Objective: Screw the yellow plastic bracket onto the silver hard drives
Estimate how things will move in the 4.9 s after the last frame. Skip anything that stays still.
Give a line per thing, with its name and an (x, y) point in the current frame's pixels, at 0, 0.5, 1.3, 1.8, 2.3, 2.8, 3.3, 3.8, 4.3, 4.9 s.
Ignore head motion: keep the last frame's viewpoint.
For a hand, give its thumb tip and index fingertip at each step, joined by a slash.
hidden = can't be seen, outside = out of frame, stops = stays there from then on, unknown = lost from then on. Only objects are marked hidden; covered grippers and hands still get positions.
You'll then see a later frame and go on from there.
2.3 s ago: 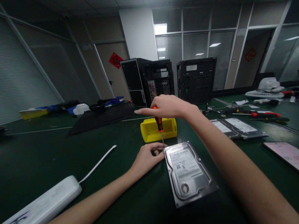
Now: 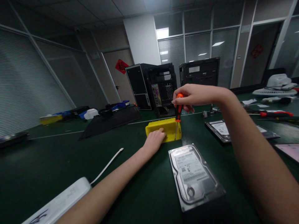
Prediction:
orange and black screwdriver: (178, 116) (178, 118) (178, 119) (176, 122) stops
left hand: (165, 136)/(165, 138) (165, 136)/(165, 138) (165, 136)/(164, 138) (166, 153)/(167, 153) (170, 150)/(170, 151) (170, 150)/(172, 150) (168, 149)/(169, 148) (163, 149)/(167, 146) (166, 148)/(168, 147) (166, 153)/(170, 150)
right hand: (175, 106)/(178, 108) (174, 108)/(177, 110) (174, 109)/(177, 111) (172, 111)/(175, 113) stops

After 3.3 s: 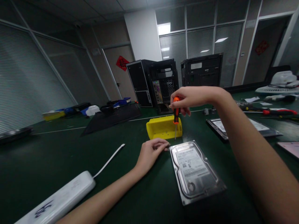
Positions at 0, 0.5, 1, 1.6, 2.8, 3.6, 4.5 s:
orange and black screwdriver: (176, 119) (177, 119) (177, 119) (177, 119) (172, 123) (170, 125) (169, 126)
right hand: (172, 109)/(175, 111) (173, 109)/(176, 112) (173, 109)/(175, 112) (173, 110)/(175, 111) (168, 112)/(170, 115) (165, 116)/(167, 117) (164, 117)/(165, 118)

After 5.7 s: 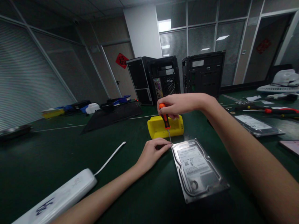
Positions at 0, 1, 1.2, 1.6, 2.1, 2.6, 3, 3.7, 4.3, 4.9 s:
left hand: (171, 145)/(174, 145) (171, 142)/(174, 141) (171, 142)/(175, 141) (176, 151)/(177, 143) stops
right hand: (161, 113)/(164, 116) (159, 116)/(166, 113) (159, 115)/(166, 114) (162, 111)/(160, 113) (161, 109)/(164, 114) (161, 116)/(164, 116) (156, 114)/(162, 116) (154, 111)/(164, 113) (155, 109)/(159, 111) (154, 112)/(161, 114)

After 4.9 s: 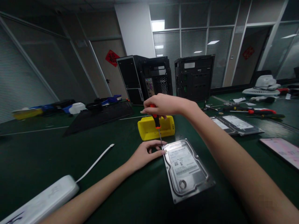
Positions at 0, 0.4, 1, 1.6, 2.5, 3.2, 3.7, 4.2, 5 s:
right hand: (143, 114)/(151, 116) (144, 111)/(148, 113) (144, 110)/(146, 113) (146, 109)/(148, 111) (141, 113)/(148, 115) (145, 112)/(148, 114) (152, 110)/(152, 115) (141, 109)/(150, 115) (142, 111)/(145, 114)

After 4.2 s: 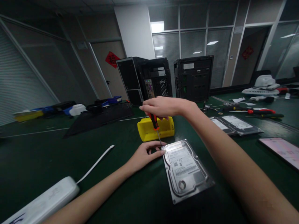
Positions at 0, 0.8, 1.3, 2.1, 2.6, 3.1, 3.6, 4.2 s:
left hand: (166, 151)/(167, 145) (165, 150)/(167, 145) (159, 152)/(167, 145) (160, 152)/(166, 146) stops
right hand: (141, 110)/(149, 116) (142, 112)/(145, 116) (146, 109)/(149, 116) (144, 114)/(152, 116) (146, 113)/(151, 114) (150, 110)/(154, 117) (143, 114)/(155, 118) (146, 113)/(153, 118)

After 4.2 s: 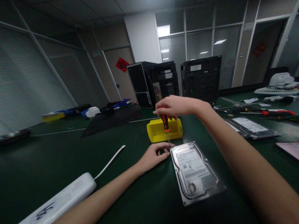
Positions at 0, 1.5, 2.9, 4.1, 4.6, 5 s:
right hand: (156, 114)/(162, 119) (153, 117)/(160, 116) (151, 114)/(158, 117) (150, 115)/(157, 117) (152, 115)/(157, 119) (152, 113)/(158, 121)

